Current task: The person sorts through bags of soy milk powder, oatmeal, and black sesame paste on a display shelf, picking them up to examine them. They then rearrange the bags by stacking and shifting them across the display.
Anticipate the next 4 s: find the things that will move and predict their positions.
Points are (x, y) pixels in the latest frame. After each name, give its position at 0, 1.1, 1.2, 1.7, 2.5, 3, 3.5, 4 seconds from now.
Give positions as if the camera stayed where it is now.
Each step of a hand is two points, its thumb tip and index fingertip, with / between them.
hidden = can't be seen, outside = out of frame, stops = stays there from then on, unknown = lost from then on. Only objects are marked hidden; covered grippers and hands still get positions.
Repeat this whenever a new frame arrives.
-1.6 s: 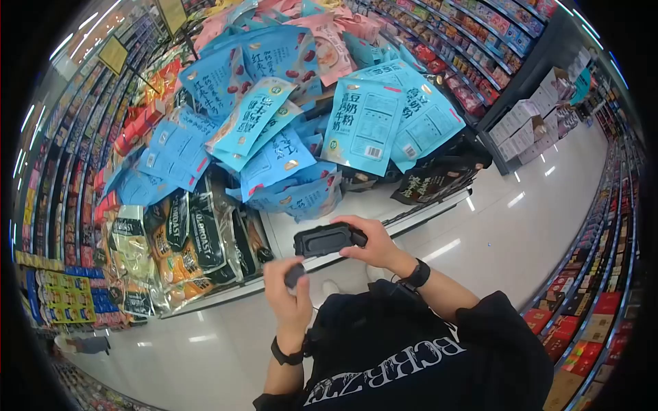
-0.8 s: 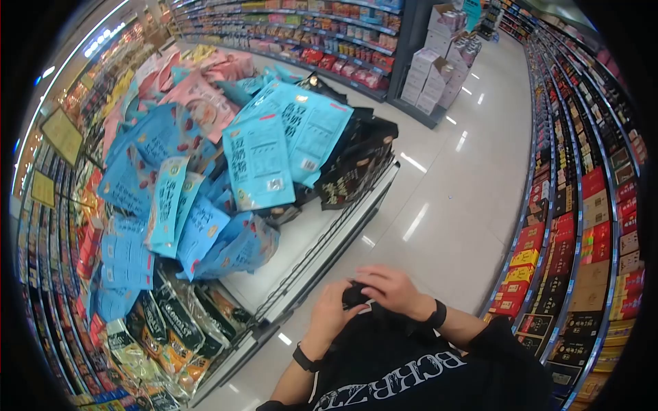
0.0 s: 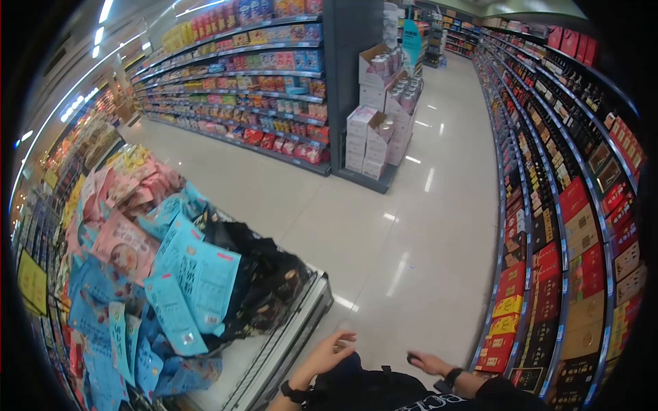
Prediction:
left hand: (354, 348)/(353, 334) (341, 181)/(340, 183) (342, 181)/(341, 183) (336, 239)/(334, 240) (348, 404)/(346, 401) outside outside outside
right hand: (412, 361)/(410, 352) (397, 201)/(391, 200) (391, 201)/(383, 200) (394, 211)/(389, 214) (340, 316)/(333, 319) (294, 356)/(294, 356) (283, 379)/(284, 377) (295, 407)/(299, 407)

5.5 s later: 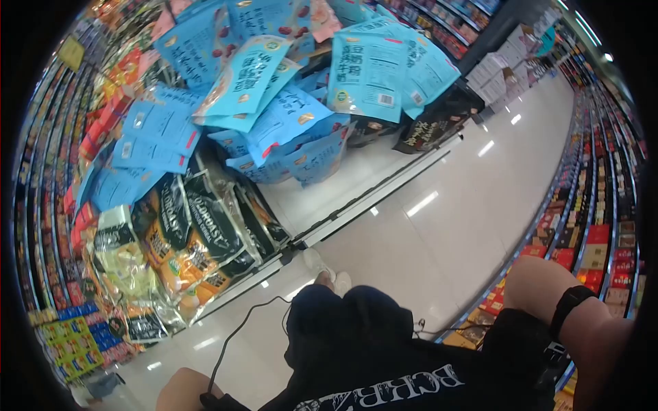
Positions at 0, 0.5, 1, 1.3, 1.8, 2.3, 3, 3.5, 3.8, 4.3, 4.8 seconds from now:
turquoise soy milk powder bag: (245, 77) (245, 77) (245, 77) (245, 77) (248, 76) (241, 87) (270, 58) (295, 63) (283, 101) (281, 138) (374, 138)

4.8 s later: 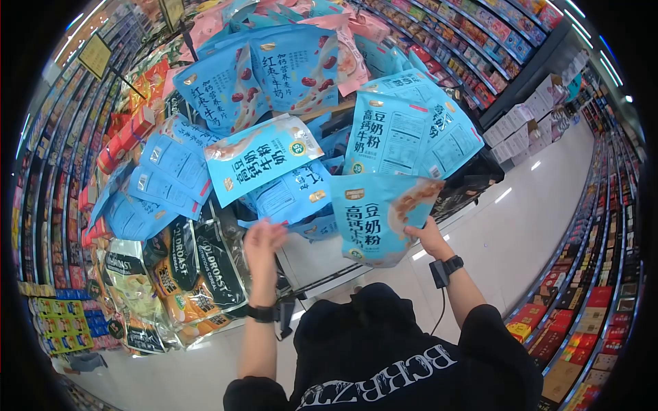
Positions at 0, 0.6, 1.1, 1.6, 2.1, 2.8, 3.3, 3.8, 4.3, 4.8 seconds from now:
turquoise soy milk powder bag: (382, 217) (403, 206) (413, 208) (405, 215) (383, 218) (384, 216) (369, 218) (335, 244) (311, 262) (303, 262)
turquoise soy milk powder bag: (263, 157) (266, 145) (277, 133) (305, 250) (307, 263) (303, 254) (325, 247) (310, 235) (308, 242) (295, 246)
left hand: (266, 224)/(270, 221) (226, 164)/(226, 157) (239, 125)/(248, 114) (249, 231)/(260, 223) (280, 260)/(283, 260) (276, 267)/(275, 265) (294, 261)/(292, 254) (278, 246)/(276, 243) (274, 256)/(274, 253) (273, 262)/(271, 253)
right hand: (404, 230)/(403, 218) (420, 221)/(420, 211) (430, 224)/(431, 211) (425, 229)/(425, 215) (406, 230)/(406, 217) (406, 228)/(405, 219) (397, 227)/(395, 212) (370, 240)/(367, 229) (335, 258)/(330, 251) (330, 255)/(327, 250)

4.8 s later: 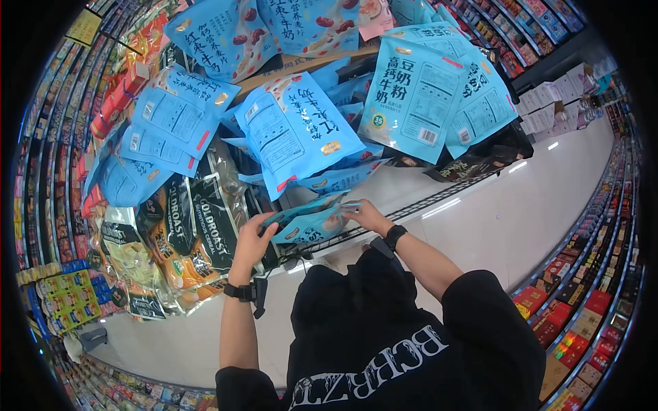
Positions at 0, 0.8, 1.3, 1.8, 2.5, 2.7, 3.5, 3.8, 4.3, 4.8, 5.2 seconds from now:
turquoise soy milk powder bag: (412, 100) (412, 100) (412, 96) (449, 97) (433, 168) (424, 161) (401, 165) (395, 178) (395, 197) (390, 199) (389, 201)
left hand: (276, 224)/(274, 214) (251, 199)/(244, 189) (274, 185)/(259, 178) (307, 194)/(288, 175) (418, 175)/(414, 163) (403, 169)/(397, 157) (364, 180)/(372, 178) (363, 189)/(368, 188) (370, 210)/(367, 205) (359, 217)/(354, 211) (372, 219)/(371, 217)
right hand: (341, 216)/(338, 210) (462, 111)/(466, 106) (442, 87)/(435, 87) (482, 104)/(474, 103) (481, 196)/(458, 171) (492, 156)/(501, 127) (443, 173)/(438, 165) (429, 176)/(426, 176) (422, 192)/(418, 181) (425, 192)/(419, 184) (495, 147)/(492, 141)

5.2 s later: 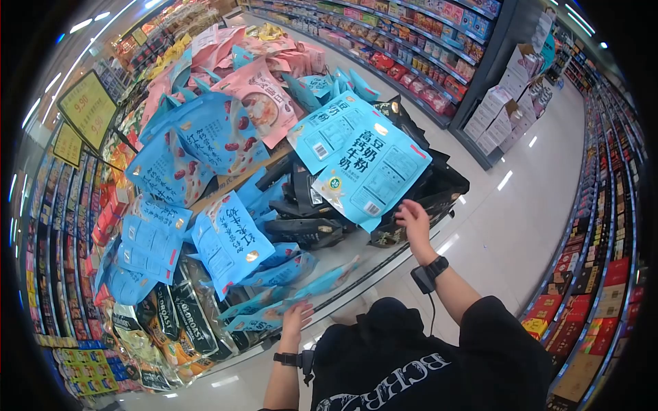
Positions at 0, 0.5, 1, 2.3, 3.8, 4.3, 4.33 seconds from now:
turquoise soy milk powder bag: (373, 174) (376, 167) (351, 188) (344, 211) (338, 206) (306, 255) (304, 260)
left hand: (302, 304)/(306, 302) (307, 301)/(310, 299) (307, 312)/(310, 312) (317, 243)/(316, 238) (332, 283)/(328, 273) (323, 303)/(326, 298) (321, 304)/(325, 299)
right hand: (402, 208)/(401, 202) (399, 177)/(394, 179) (392, 180)/(384, 174) (368, 209)/(364, 198) (375, 188)/(368, 194) (341, 233)/(338, 237) (338, 238)/(335, 241)

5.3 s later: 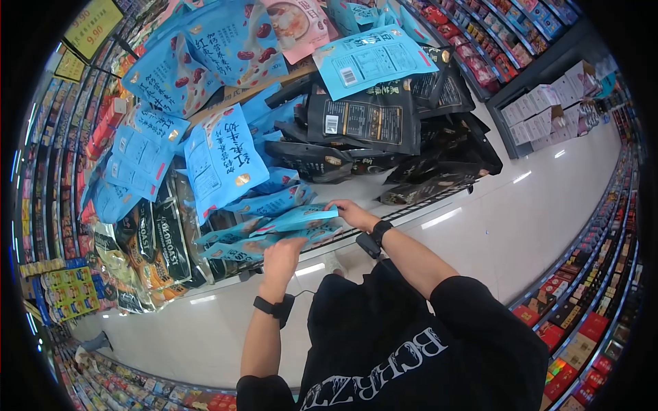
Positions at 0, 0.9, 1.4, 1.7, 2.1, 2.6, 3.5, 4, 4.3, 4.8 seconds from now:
turquoise soy milk powder bag: (234, 251) (234, 251) (234, 251) (234, 251) (234, 251) (234, 251) (234, 251) (234, 251) (245, 255) (268, 252)
turquoise soy milk powder bag: (230, 233) (230, 233) (230, 233) (230, 233) (230, 233) (230, 233) (230, 233) (230, 233) (244, 240) (274, 239)
turquoise soy milk powder bag: (306, 236) (304, 238) (304, 238) (304, 238) (304, 238) (304, 238) (363, 216) (329, 228) stops
turquoise soy milk powder bag: (299, 218) (302, 220) (302, 220) (302, 220) (302, 220) (302, 220) (330, 202) (309, 224) stops
blue red-date oatmeal bag: (223, 159) (218, 158) (195, 114) (272, 131) (323, 134) (397, 128) (432, 144) (403, 222) (407, 275) (363, 362)
left hand: (303, 244)/(304, 241) (226, 196)/(224, 176) (154, 130)/(154, 122) (202, 102)/(202, 97) (211, 103)/(205, 88) (306, 238)/(297, 208) (363, 222)/(362, 205) (232, 248)/(226, 225) (235, 248)/(232, 238) (268, 243)/(267, 238)
right hand: (332, 210)/(325, 212) (411, 207)/(401, 202) (403, 171)/(395, 158) (354, 169)/(353, 110) (373, 152)/(371, 156) (427, 152)/(420, 155) (447, 193)/(449, 179) (405, 275)/(416, 259) (400, 317)/(411, 304) (346, 388)/(362, 383)

